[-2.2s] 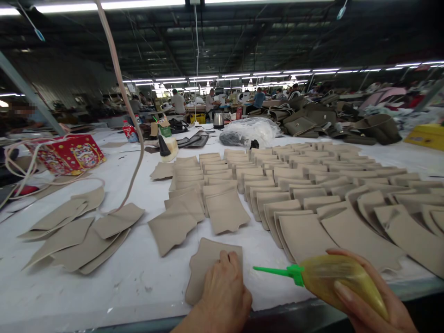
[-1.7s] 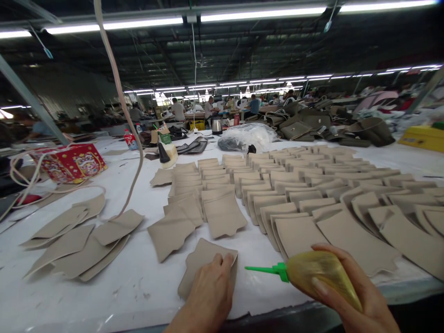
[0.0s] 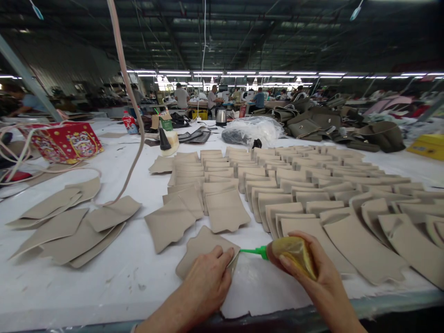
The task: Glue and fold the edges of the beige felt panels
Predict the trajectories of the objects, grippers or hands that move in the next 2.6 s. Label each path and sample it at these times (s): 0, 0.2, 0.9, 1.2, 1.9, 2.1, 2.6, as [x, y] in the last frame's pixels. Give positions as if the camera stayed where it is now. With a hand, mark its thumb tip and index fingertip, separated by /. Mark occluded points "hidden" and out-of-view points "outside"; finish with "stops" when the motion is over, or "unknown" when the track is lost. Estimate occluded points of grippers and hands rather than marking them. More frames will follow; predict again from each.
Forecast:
glue squeeze bottle with green nozzle: [290, 256] [291, 275] [287, 297] [287, 302] [288, 300] [283, 307] [288, 305]
right hand: [285, 257]/[292, 242] [284, 267]/[288, 248] [284, 285]/[287, 263] [285, 293]/[286, 269] [284, 297]/[289, 274] [283, 298]/[286, 274] [283, 300]/[285, 276]

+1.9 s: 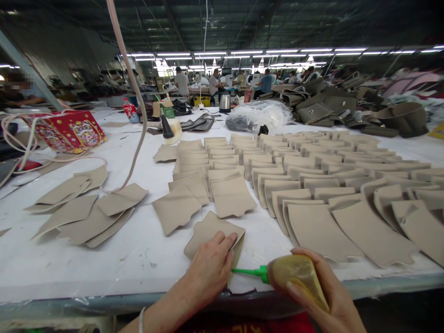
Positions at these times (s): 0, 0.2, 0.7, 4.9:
beige felt panel: [213, 240] [213, 240] [213, 239] [156, 159]
beige felt panel: [122, 199] [122, 199] [122, 199] [99, 202]
left hand: [230, 250]/[239, 239] [231, 250]/[238, 238] [231, 249]/[238, 237] [129, 197]/[135, 196]

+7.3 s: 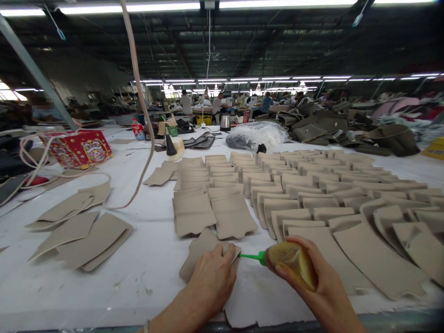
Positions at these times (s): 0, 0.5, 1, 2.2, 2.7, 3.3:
glue squeeze bottle with green nozzle: [289, 264] [288, 260] [286, 278] [284, 297] [289, 290] [285, 297]
left hand: [228, 266]/[235, 247] [225, 270]/[235, 257] [225, 271]/[235, 258] [226, 274]/[233, 260] stops
right hand: [280, 260]/[287, 242] [280, 260]/[285, 242] [280, 276]/[282, 255] [280, 292]/[282, 268] [282, 289]/[287, 268] [281, 294]/[283, 269]

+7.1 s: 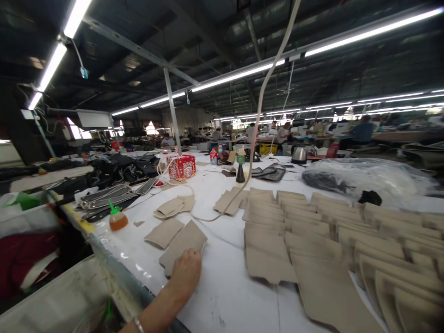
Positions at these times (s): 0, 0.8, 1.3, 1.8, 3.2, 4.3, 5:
beige felt panel: [183, 248] [255, 308] outside outside [303, 329] outside outside

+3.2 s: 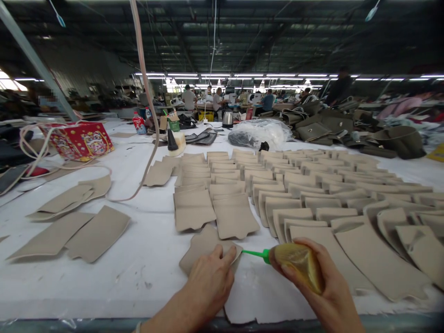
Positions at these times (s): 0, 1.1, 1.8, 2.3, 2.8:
glue squeeze bottle with green nozzle: [296, 265] [289, 288] [287, 300] [291, 284] [288, 284]
right hand: [289, 265]/[296, 248] [287, 284]/[290, 263] [286, 296]/[289, 271] [285, 288]/[290, 267] [288, 274]/[293, 256]

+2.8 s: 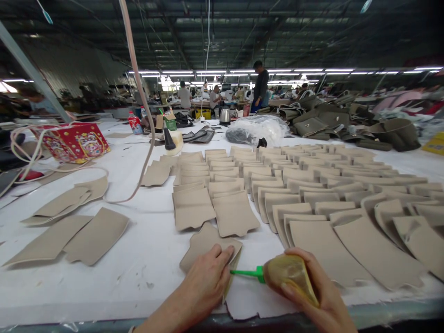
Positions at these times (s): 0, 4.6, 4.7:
glue squeeze bottle with green nozzle: [289, 277] [226, 240] [222, 239]
beige felt panel: [210, 251] [146, 180] [146, 180]
beige felt panel: [97, 236] [107, 275] [107, 273]
left hand: [226, 263]/[236, 250] [147, 265]/[164, 251] [147, 263]/[165, 248]
right hand: [288, 268]/[292, 250] [215, 242]/[224, 217] [215, 242]/[224, 217]

